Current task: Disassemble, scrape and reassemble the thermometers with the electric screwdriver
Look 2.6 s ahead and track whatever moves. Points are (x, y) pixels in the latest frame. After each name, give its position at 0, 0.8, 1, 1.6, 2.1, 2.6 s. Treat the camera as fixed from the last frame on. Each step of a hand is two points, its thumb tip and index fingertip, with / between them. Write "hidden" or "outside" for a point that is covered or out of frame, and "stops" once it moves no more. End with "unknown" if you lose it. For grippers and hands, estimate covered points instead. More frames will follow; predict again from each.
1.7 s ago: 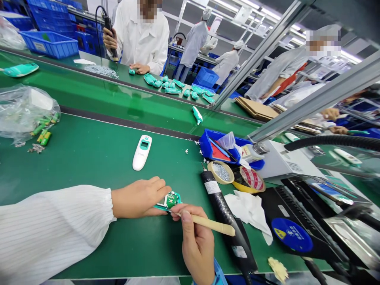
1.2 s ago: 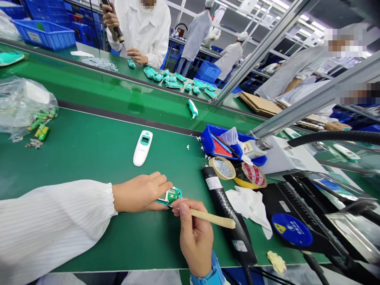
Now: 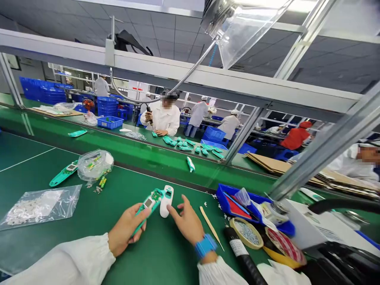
teal thermometer body with circuit board: (146, 210) (146, 207) (143, 206) (138, 203) (162, 200) (162, 201)
white thermometer front cover: (166, 201) (166, 201) (166, 201) (179, 229) (183, 245) (181, 245)
left hand: (151, 207)/(149, 214) (155, 213)/(151, 208) (153, 212)/(148, 209) (150, 209)/(147, 205) (174, 215)/(167, 212) (173, 219)/(166, 213)
right hand: (170, 205)/(182, 195) (177, 216)/(178, 211) (168, 225)/(176, 213) (181, 228)/(171, 231) (180, 248)/(175, 254) (177, 248)/(174, 262)

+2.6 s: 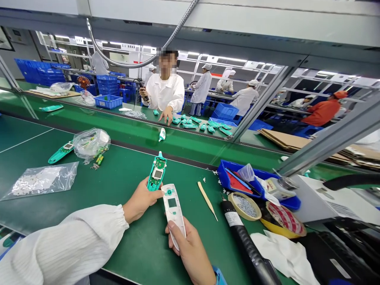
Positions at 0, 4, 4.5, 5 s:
teal thermometer body with circuit board: (156, 175) outside outside (207, 217)
white thermometer front cover: (174, 215) hidden hidden outside

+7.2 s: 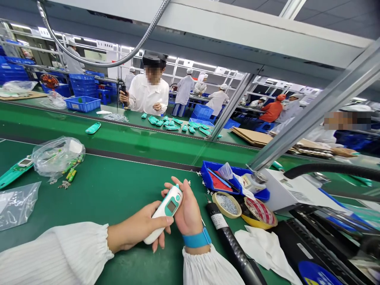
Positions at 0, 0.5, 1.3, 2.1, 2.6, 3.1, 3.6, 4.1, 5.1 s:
teal thermometer body with circuit board: (166, 214) (161, 209) (162, 202) (161, 206) (161, 208) (161, 191) (161, 193) (159, 203) (162, 208)
white thermometer front cover: (164, 214) (160, 209) (159, 204) (158, 204) (158, 206) (159, 198) (159, 200) (158, 203) (160, 206)
left hand: (177, 215)/(170, 215) (173, 213)/(169, 213) (160, 214)/(163, 217) (166, 217)/(169, 223) unknown
right hand: (184, 177)/(174, 178) (178, 179)/(165, 177) (174, 184)/(163, 177) (171, 198)/(161, 186) (170, 195)/(159, 184) (166, 186)/(164, 181) (166, 186)/(165, 181) (178, 182)/(162, 183) (217, 244)/(210, 223)

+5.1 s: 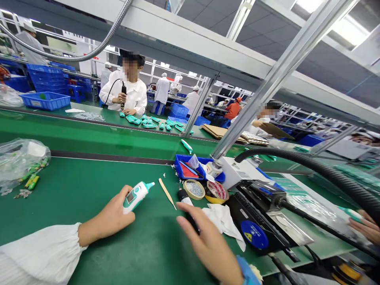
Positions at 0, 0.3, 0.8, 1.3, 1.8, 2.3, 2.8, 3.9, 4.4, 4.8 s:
teal thermometer body with circuit board: (137, 198) (140, 210) (148, 204) (149, 203) (147, 202) (142, 195) (142, 196) (147, 202) stops
white thermometer front cover: (134, 197) (140, 203) hidden hidden hidden hidden hidden hidden hidden hidden
black electric screwdriver: (191, 218) (205, 238) (262, 231) (230, 178) (249, 186) (223, 202) (211, 205) (202, 205) (200, 205) (199, 206)
left hand: (131, 210)/(135, 200) (149, 219)/(148, 206) (158, 211)/(158, 207) (161, 208)/(158, 208) (161, 205)/(157, 205) (156, 200)/(153, 199) (156, 202)/(152, 199) (150, 189)/(153, 208) stops
right hand: (180, 218)/(176, 203) (211, 222)/(194, 216) (238, 221)/(244, 206) (219, 168)/(225, 170) (227, 172)/(232, 172) (232, 196)/(225, 190) (215, 200)/(209, 193) (185, 199)/(186, 193) (183, 200)/(184, 183) (180, 202)/(182, 194)

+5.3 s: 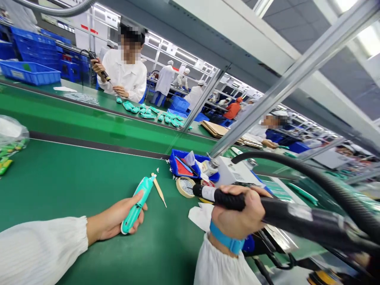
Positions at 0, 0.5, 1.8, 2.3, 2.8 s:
teal thermometer body with circuit board: (137, 204) (139, 204) (130, 189) stops
black electric screwdriver: (264, 208) (231, 187) (187, 208) (196, 224) (211, 249)
left hand: (145, 189)/(146, 209) (147, 190)/(147, 209) (147, 194)/(141, 190) unknown
right hand: (248, 193)/(251, 188) (222, 175)/(224, 175) (219, 209)/(207, 202) unknown

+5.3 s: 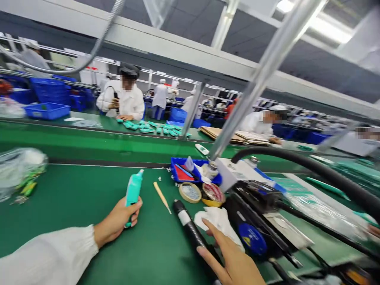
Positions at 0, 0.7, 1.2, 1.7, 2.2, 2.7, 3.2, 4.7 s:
teal thermometer body with circuit board: (133, 197) (130, 191) (134, 194) (133, 191) (128, 188) (128, 189) (97, 177) (112, 171)
white thermometer front cover: hidden (127, 186) (132, 191) (131, 190) (126, 189) (127, 190) (92, 178) (107, 168)
green and yellow batteries: (28, 188) (28, 188) (28, 188) (28, 188) (28, 188) (28, 188) (28, 188) (126, 192)
left hand: (144, 201)/(140, 204) (129, 208)/(127, 202) (132, 210)/(133, 199) (130, 205)/(131, 192) (130, 203)/(127, 192) (129, 202)/(127, 192) (103, 187)/(105, 179) (107, 163)/(121, 171)
right hand: (205, 248)/(203, 220) (147, 166)/(132, 172) (154, 170)/(139, 174) (149, 171)/(138, 173) (127, 178)/(133, 171) (129, 178)/(133, 172) (119, 178)/(121, 175) (122, 184)/(123, 193)

